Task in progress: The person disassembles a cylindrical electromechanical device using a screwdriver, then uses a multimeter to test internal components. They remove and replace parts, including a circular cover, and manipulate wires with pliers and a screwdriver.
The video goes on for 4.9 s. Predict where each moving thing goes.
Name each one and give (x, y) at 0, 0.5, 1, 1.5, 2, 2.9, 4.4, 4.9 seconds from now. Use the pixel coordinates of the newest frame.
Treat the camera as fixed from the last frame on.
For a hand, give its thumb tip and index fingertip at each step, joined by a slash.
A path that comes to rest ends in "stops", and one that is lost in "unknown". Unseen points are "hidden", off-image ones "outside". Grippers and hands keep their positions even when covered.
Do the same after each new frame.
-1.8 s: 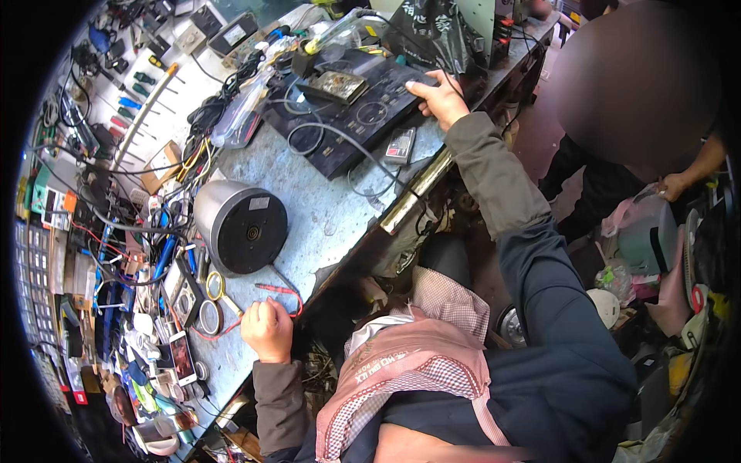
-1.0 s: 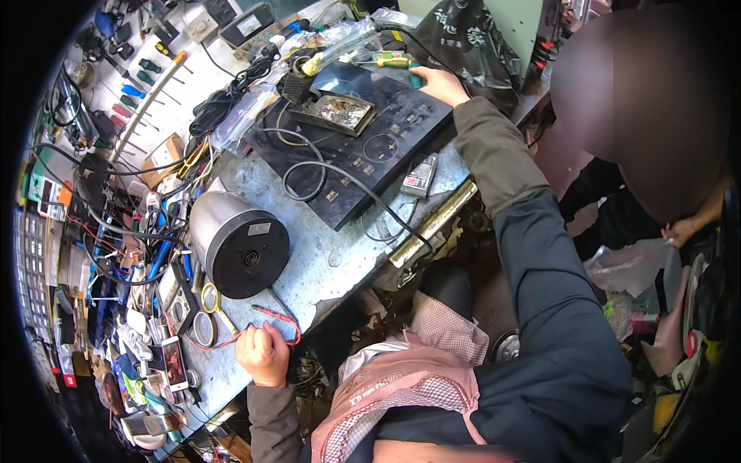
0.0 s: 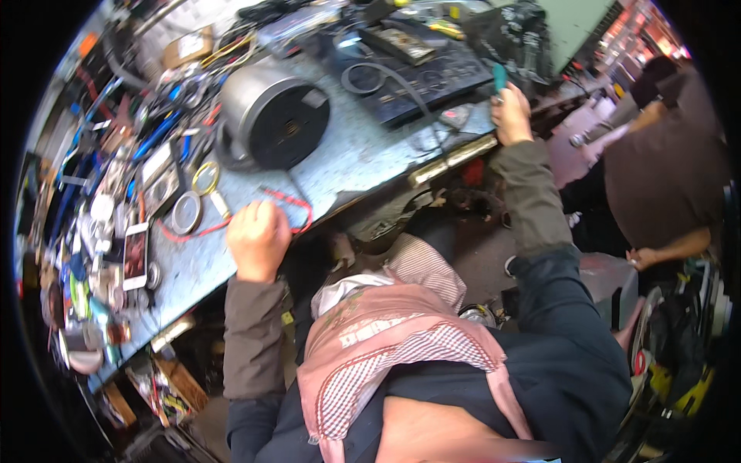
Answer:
black round kettle base cover: (289, 127) (289, 127) (289, 127) (298, 120) (296, 116) (308, 112) (291, 116) (289, 111)
green-handled screwdriver: (500, 83) (394, 186) (354, 188) (351, 167) (328, 171) (348, 162) (328, 163) (330, 159)
left hand: (272, 209)/(269, 219) (347, 246)/(333, 229) (281, 184)/(238, 126) (294, 141)/(241, 99) (292, 140)/(240, 99) (302, 137)/(247, 97) (282, 137)/(282, 119) (285, 136)/(281, 118)
right hand: (503, 87)/(499, 83) (387, 205)/(379, 186) (376, 195)/(375, 179) (365, 179)/(368, 164) (338, 194)/(346, 166) (358, 176)/(383, 140) (336, 163)/(359, 132) (344, 176)/(344, 161)

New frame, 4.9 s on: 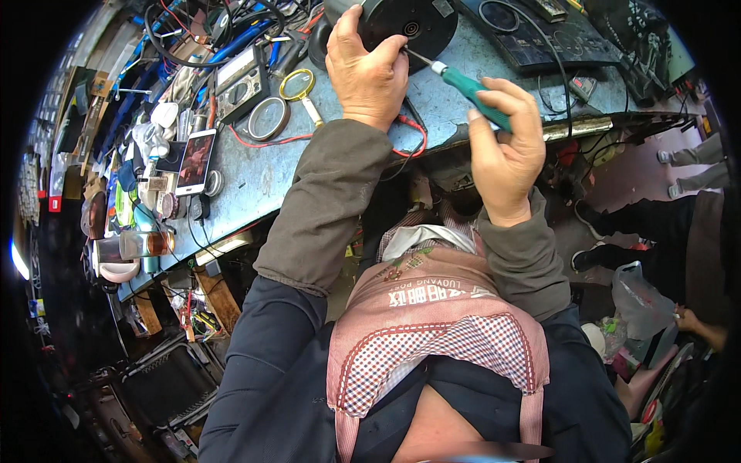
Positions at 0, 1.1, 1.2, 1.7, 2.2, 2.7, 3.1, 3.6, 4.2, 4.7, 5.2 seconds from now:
black round kettle base cover: (412, 29) (412, 32) (411, 31) (410, 33) (412, 31) (407, 30) (407, 29) (403, 28) (407, 23) (418, 3) (418, 3)
green-handled screwdriver: (463, 86) (491, 75) (492, 74) (481, 77) (482, 69) (484, 70) (490, 71) (494, 71) (480, 73) (487, 81) (507, 59)
left hand: (402, 54)/(402, 33) (386, 37)/outside (399, 53)/outside (400, 58)/(335, 2) (402, 56)/(338, 1) (398, 58)/(335, 2) (408, 60)/(341, 1) (409, 59)/(343, 1) (401, 56)/outside (393, 49)/outside (430, 48)/(429, 46)
right hand: (475, 109)/(482, 91) (505, 87)/(516, 79) (504, 86)/(515, 79) (481, 93)/(501, 80) (485, 78)/(510, 61) (500, 82)/(521, 67) (509, 83)/(524, 63) (517, 79)/(530, 57) (488, 94)/(508, 70) (489, 103)/(502, 87) (509, 70)/(520, 62)

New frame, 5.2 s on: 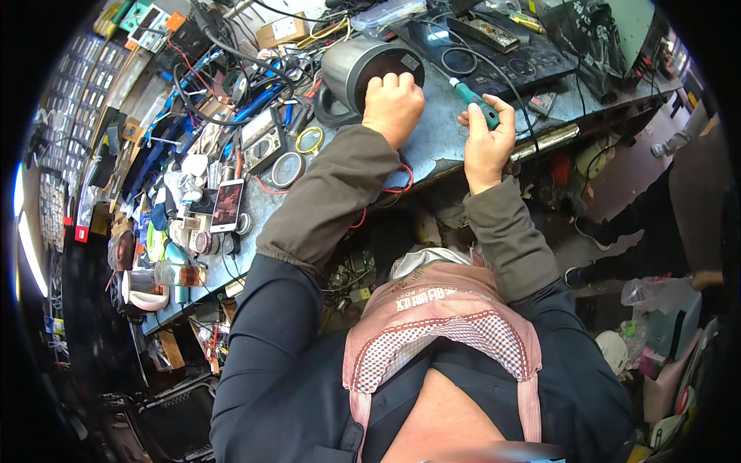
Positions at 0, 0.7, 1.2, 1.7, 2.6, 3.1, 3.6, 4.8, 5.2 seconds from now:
black round kettle base cover: (388, 72) (388, 72) (388, 72) (388, 72) (391, 89) stops
green-handled screwdriver: (469, 97) (467, 101) (463, 100) (458, 104) (438, 99) stops
left hand: (409, 100)/(409, 98) (416, 88)/(409, 85) (413, 90)/(409, 89) (317, 155)/(312, 156) (392, 77)/(387, 44) unknown
right hand: (472, 106)/(481, 97) (476, 109)/(484, 100) (472, 108)/(478, 100) (468, 117)/(474, 105) (437, 106)/(449, 96) (440, 106)/(462, 82) (436, 106)/(459, 82) (447, 112)/(455, 84) (443, 106)/(456, 85)

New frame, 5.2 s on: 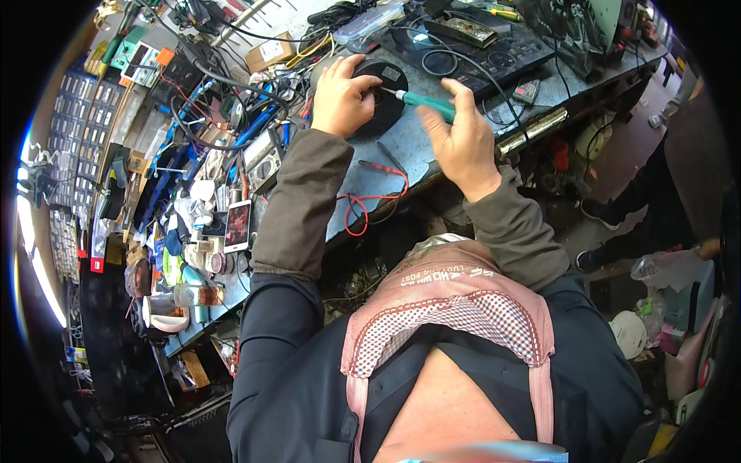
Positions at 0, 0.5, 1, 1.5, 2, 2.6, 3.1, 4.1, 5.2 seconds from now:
black round kettle base cover: (377, 100) (379, 98) (380, 93) (396, 117) (382, 121) stops
green-handled screwdriver: (421, 102) (438, 110) (440, 112) stops
red multimeter probe with lead: (382, 168) (382, 168) (382, 168) (382, 168) (382, 168) (388, 145) (388, 148) (397, 107) (390, 111)
black multimeter probe with lead: (389, 155) (389, 155) (389, 155) (389, 155) (389, 155) (392, 153) (403, 159) (399, 110) (400, 116)
left hand: (370, 93)/(379, 82) (375, 86)/(367, 82) (347, 153)/(325, 126) (334, 128)/(319, 114) (335, 135)/(320, 117) (288, 123)/(285, 113) (330, 119)/(318, 111) (334, 121)/(326, 113) (336, 123)/(327, 113)
right hand: (426, 111)/(436, 89) (441, 129)/(443, 111) (350, 111)/(369, 50) (409, 146)/(409, 112) (396, 221)/(385, 188) (395, 147)/(386, 141) (381, 160)/(382, 153) (385, 113)/(384, 102) (378, 115)/(367, 102)

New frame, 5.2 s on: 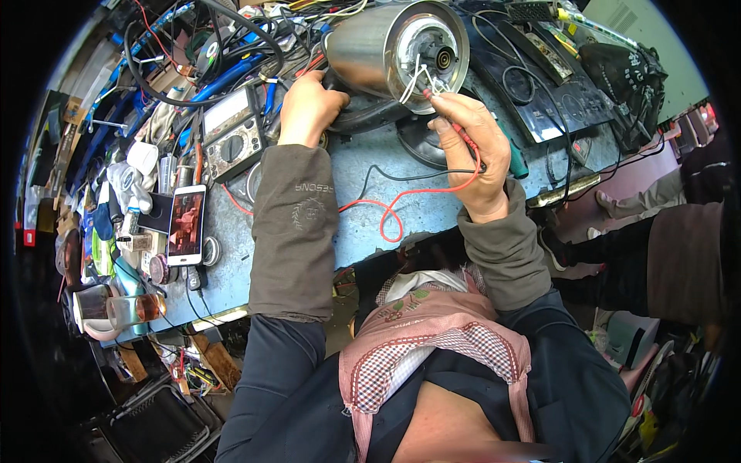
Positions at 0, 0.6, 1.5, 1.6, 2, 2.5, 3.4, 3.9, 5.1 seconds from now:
red multimeter probe with lead: (453, 122) (459, 115) (458, 125) (474, 132) (495, 123) (495, 101) (444, 137) (449, 126) (386, 139)
black multimeter probe with lead: (450, 125) (447, 113) (452, 121) (458, 127) (474, 116) (487, 103) (450, 137) (450, 129) (432, 133)
left hand: (343, 98)/(330, 80) (347, 97)/(333, 86) (337, 95)/(325, 78) (336, 95)/(324, 79) (332, 93)/(321, 76) (327, 90)/(315, 80) (206, 87)/(193, 80) (228, 140)/(213, 148) (391, 120)/(402, 99)
right hand: (436, 122)/(433, 101) (454, 113)/(445, 91) (443, 124)/(446, 103) (455, 126)/(459, 107) (478, 109)/(481, 96) (477, 93)/(487, 77) (433, 119)/(440, 106) (435, 118)/(443, 106) (419, 130)/(432, 113)

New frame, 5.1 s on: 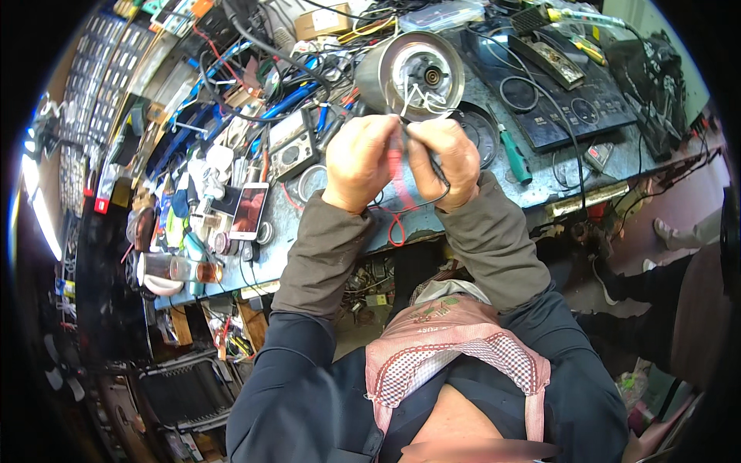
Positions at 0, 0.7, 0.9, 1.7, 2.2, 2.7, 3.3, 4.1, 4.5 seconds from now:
red multimeter probe with lead: (395, 150) (377, 139) (379, 123) (412, 114) stops
black multimeter probe with lead: (419, 142) (455, 132) (463, 103) (462, 109) stops
left hand: (395, 135)/(394, 117) (398, 118)/(392, 107) (400, 99)/(392, 86) (418, 100)/(416, 83) stops
right hand: (414, 142)/(414, 126) (428, 121)/(438, 111) (443, 90)/(453, 83) (446, 96)/(448, 91) stops

